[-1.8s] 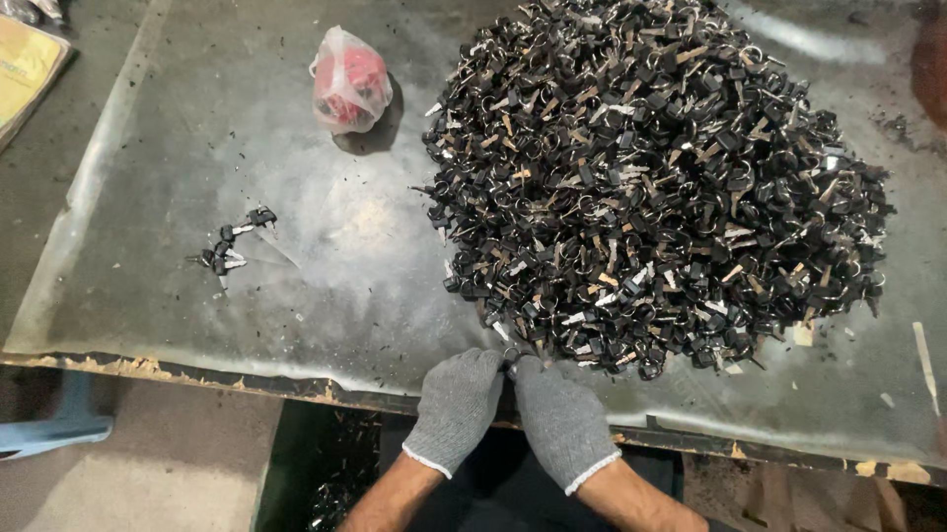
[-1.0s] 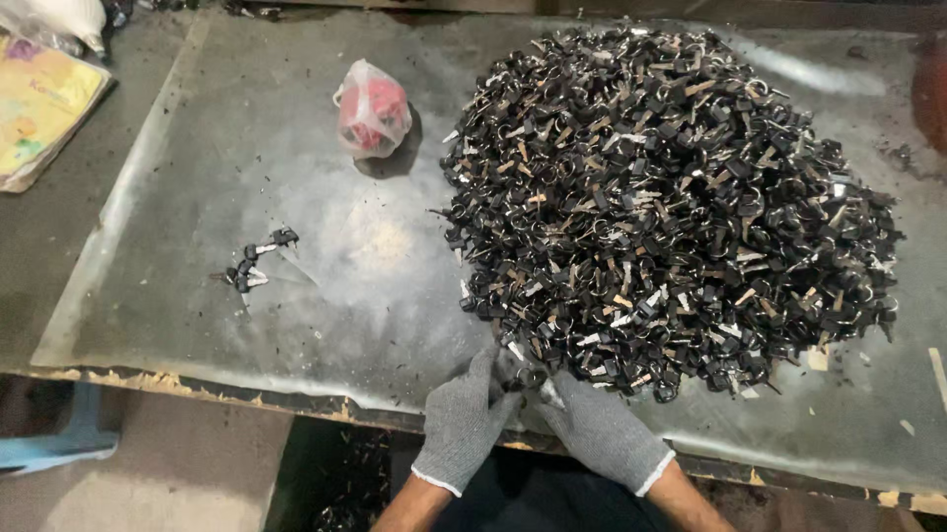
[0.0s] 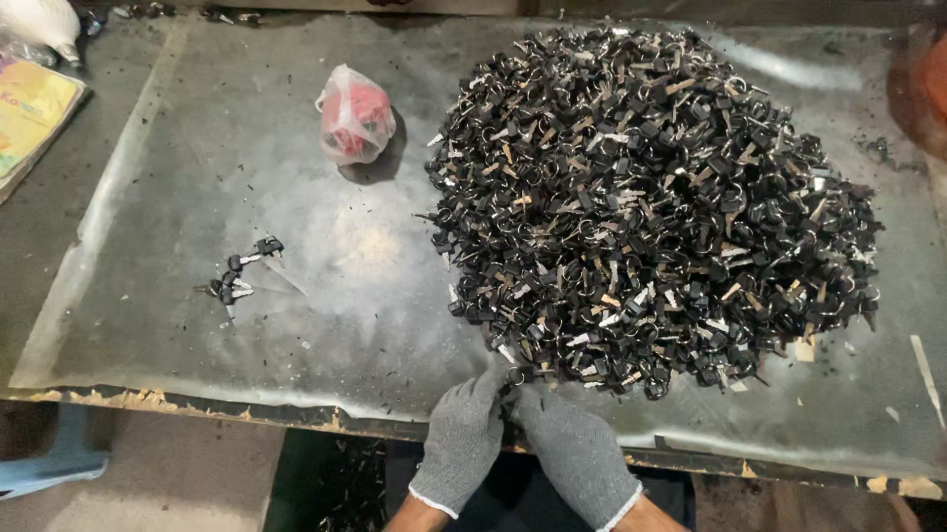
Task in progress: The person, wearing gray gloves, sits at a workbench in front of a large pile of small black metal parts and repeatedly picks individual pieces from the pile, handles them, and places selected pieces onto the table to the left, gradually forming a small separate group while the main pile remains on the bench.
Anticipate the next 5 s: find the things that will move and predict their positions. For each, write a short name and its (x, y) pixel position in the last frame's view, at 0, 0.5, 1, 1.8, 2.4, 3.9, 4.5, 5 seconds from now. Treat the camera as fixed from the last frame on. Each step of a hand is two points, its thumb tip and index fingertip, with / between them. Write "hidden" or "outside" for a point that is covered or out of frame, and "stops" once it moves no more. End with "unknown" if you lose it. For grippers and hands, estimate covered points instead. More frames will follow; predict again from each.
black-headed keys on a ring: (515, 383) (522, 384) (518, 389) (534, 378) (538, 385) (528, 391) (529, 394) (533, 386)
small metal hand tool: (531, 392) (529, 396) (527, 399) (539, 442) (533, 427) (528, 405) (540, 412) (544, 403)
left hand: (494, 405)/(497, 365) (499, 411)/(498, 398) (505, 413)/(495, 413) (524, 409)/(535, 387) (510, 404)/(521, 380) (506, 411)/(520, 385) (513, 413)/(503, 411) (510, 409)/(501, 411)
right hand: (540, 415)/(537, 398) (535, 426)/(545, 415) (525, 419)/(539, 407) (541, 468)/(553, 444) (535, 451)/(546, 433) (539, 417)/(544, 401) (550, 433)/(551, 409) (545, 420)/(556, 396)

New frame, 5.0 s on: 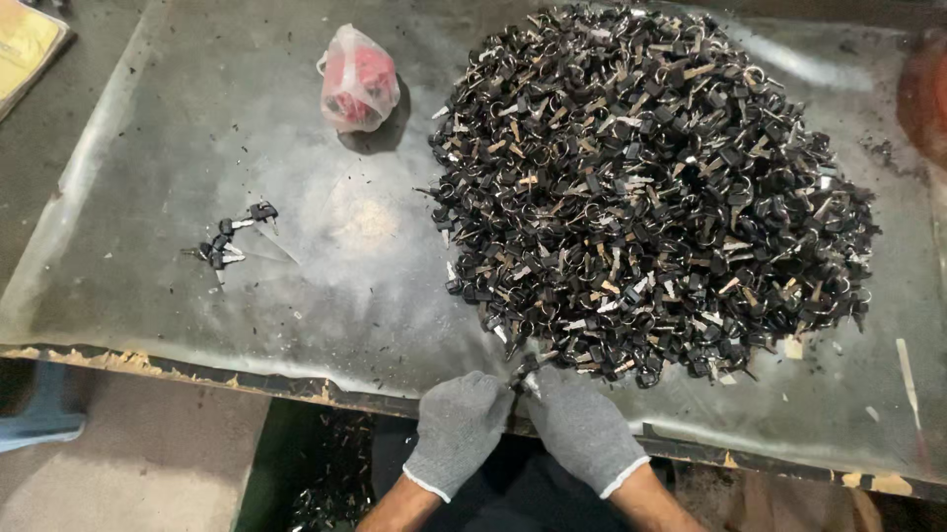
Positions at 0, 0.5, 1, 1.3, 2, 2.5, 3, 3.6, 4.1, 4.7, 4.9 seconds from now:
black-headed keys on a ring: (527, 368) (225, 290) stops
black-headed keys on a ring: hidden (525, 364) (510, 358) (510, 352) (511, 363) (519, 362) (519, 364) (519, 357) stops
small metal hand tool: (533, 386) (530, 407) (514, 380) (514, 381) (522, 379) (522, 380) (531, 385) (524, 377) (518, 378) (525, 385) (532, 373)
left hand: (500, 390)/(490, 391) (521, 377)/(524, 354) (490, 385)/(492, 367) (492, 379)/(492, 367) (495, 389)/(498, 367) (495, 392)/(501, 378) (499, 390)/(499, 380) (500, 380)/(498, 371) (496, 378)/(500, 365) (495, 389)/(496, 374) (494, 391)/(496, 360)
right hand: (534, 403)/(545, 380) (535, 422)/(544, 392) (512, 397)/(526, 341) (533, 393)/(532, 384) (527, 400)/(537, 346) (531, 401)/(538, 382) (519, 404)/(534, 377) (541, 389)/(542, 379) (526, 396)/(536, 388) (520, 394)/(537, 356) (522, 394)/(539, 372)

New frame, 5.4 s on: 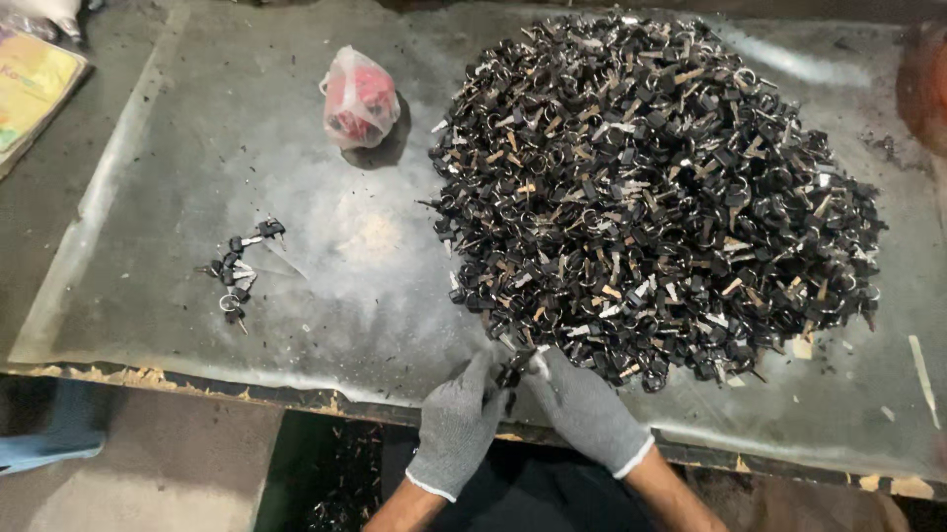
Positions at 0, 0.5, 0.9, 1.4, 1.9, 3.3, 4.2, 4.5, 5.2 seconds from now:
small metal hand tool: (540, 365) (522, 395) (533, 387) (557, 383) (563, 379) (532, 390) (532, 394) (521, 389) (525, 398)
left hand: (499, 391)/(496, 358) (504, 403)/(500, 400) (507, 403)/(502, 403) (501, 396)/(494, 392) (507, 393)/(495, 392) (508, 394)/(512, 379) (504, 392)/(509, 363) (499, 396)/(509, 362) (505, 402)/(499, 400)
right hand: (526, 385)/(535, 365) (536, 410)/(547, 404) (535, 402)/(546, 362) (525, 393)/(551, 355) (542, 390)/(566, 358) (540, 404)/(546, 395) (545, 404)/(550, 395) (525, 405)/(534, 387) (526, 411)/(538, 398)

